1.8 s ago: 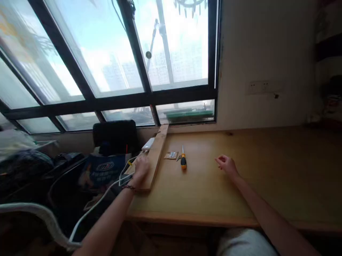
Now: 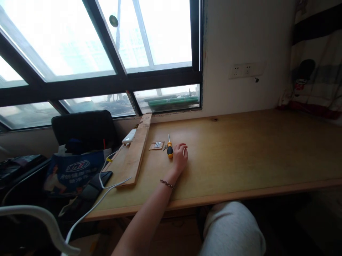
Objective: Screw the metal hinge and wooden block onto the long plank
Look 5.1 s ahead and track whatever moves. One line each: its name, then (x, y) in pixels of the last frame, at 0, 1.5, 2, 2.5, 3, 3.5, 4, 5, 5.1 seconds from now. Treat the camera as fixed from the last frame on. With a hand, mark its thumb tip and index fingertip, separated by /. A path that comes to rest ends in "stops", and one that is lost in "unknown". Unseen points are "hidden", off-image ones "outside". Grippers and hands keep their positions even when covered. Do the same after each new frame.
left hand: (186, 150)/(189, 148) (193, 143)/(193, 138) (195, 144)/(194, 139) (198, 146)/(195, 140) (196, 145)/(192, 139) (197, 144)/(193, 139) (197, 146)/(193, 139) (194, 145)/(192, 141) (188, 143)/(185, 140)

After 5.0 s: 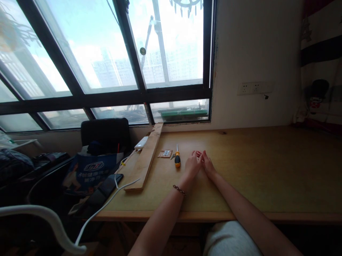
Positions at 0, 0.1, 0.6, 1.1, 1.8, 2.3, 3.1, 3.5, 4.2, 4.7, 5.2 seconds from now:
yellow and black screwdriver: (177, 158) (177, 158) (178, 155) (189, 152) (213, 151) (254, 155) (253, 157) (253, 157) (250, 156) (254, 161) (254, 161)
left hand: (202, 155)/(200, 151) (196, 153)/(193, 150) (181, 157)/(174, 156) (190, 153)/(188, 157) (204, 160)/(203, 164) (206, 162)/(203, 168) (206, 163)/(203, 168) (206, 163)/(203, 168) (206, 163)/(203, 168) (175, 154)/(174, 155) (176, 155)/(175, 156)
right hand: (204, 151)/(197, 151) (205, 151)/(197, 151) (206, 151)/(198, 152) (205, 151)/(198, 153) (211, 147)/(209, 151) (252, 155)/(256, 158) (252, 157)/(255, 159) (253, 159)/(255, 159) (247, 156)/(251, 155) (232, 155)/(234, 150) (231, 156)/(232, 151)

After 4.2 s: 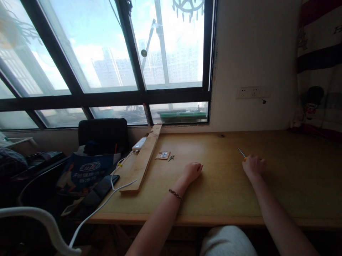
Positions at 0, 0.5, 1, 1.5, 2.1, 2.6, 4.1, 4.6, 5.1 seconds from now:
small metal screws: (173, 157) (173, 157) (174, 156) (179, 155) (201, 162) (203, 164) hidden hidden hidden
small metal screws: (170, 159) (170, 159) (170, 159) (170, 159) (170, 159) (170, 159) hidden (171, 158) (186, 152)
left hand: (203, 166)/(200, 171) (173, 156)/(172, 157) (174, 157)/(173, 158) (179, 156)/(178, 157) (201, 162)/(201, 163) (203, 162)/(202, 160) (171, 158)/(170, 160) (170, 159)/(168, 159) (186, 154)/(186, 156)
right hand: (244, 160)/(248, 159) (229, 159)/(232, 153) (228, 159)/(230, 155) (227, 157)/(228, 154) (203, 162)/(203, 161) (204, 162)/(203, 160) (235, 159)/(235, 161) (234, 160)/(235, 162) unknown

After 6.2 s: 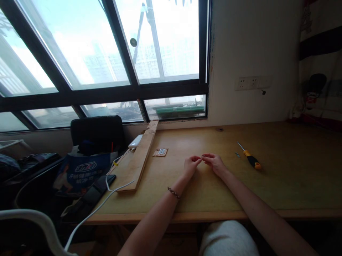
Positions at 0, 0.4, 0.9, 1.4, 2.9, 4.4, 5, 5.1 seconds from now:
small metal screws: (201, 158) (203, 158) (202, 156) hidden hidden (236, 156) stops
left hand: (203, 159)/(202, 160) (203, 159)/(204, 161) (203, 159)/(204, 161) (201, 159)/(201, 159) (199, 160)/(200, 160) (177, 162)/(177, 166) (168, 167)/(169, 170) (168, 167)/(169, 169)
right hand: (203, 158)/(204, 155) (203, 158)/(204, 156) (202, 158)/(201, 158) (227, 154)/(228, 155) (235, 154)/(236, 155) (203, 160)/(207, 167) (232, 154)/(236, 152) unknown

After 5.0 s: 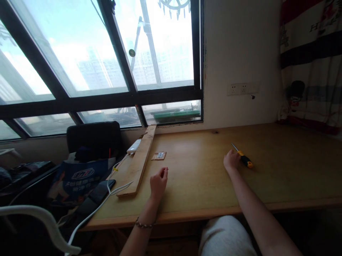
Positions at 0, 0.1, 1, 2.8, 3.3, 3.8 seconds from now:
long wooden plank: (139, 159) (139, 159) (139, 159) (145, 156) (183, 151) (194, 152)
left hand: (167, 169)/(168, 172) (167, 169)/(168, 171) (168, 170)/(168, 174) (133, 167)/(133, 167) (175, 161)/(172, 158) unknown

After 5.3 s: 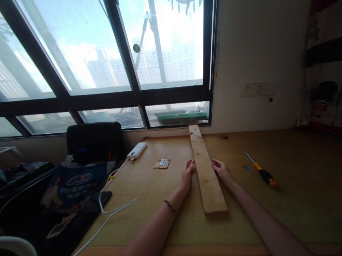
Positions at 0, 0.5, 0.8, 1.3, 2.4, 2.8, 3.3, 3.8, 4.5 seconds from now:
metal hinge: (164, 163) (164, 163) (164, 163) (164, 163) (167, 160) (181, 162) (187, 160) (186, 161) (201, 148)
small flat wooden block: (161, 164) (161, 164) (161, 164) (161, 164) (165, 161) (180, 164) (183, 158) (177, 161) (184, 151)
left hand: (193, 164)/(192, 160) (196, 166)/(196, 161) (196, 165)/(196, 160) (186, 162)/(184, 157) (172, 161)/(167, 158) (185, 165)/(181, 161) (186, 163)/(180, 157) (184, 162)/(186, 162) (191, 151)/(189, 152)
right hand: (211, 164)/(211, 160) (214, 165)/(215, 160) (215, 165)/(216, 161) (217, 162)/(219, 160) (219, 162)/(220, 160) (186, 162)/(186, 161) (185, 160)/(186, 157) (184, 159)/(185, 164) (201, 148)/(203, 148)

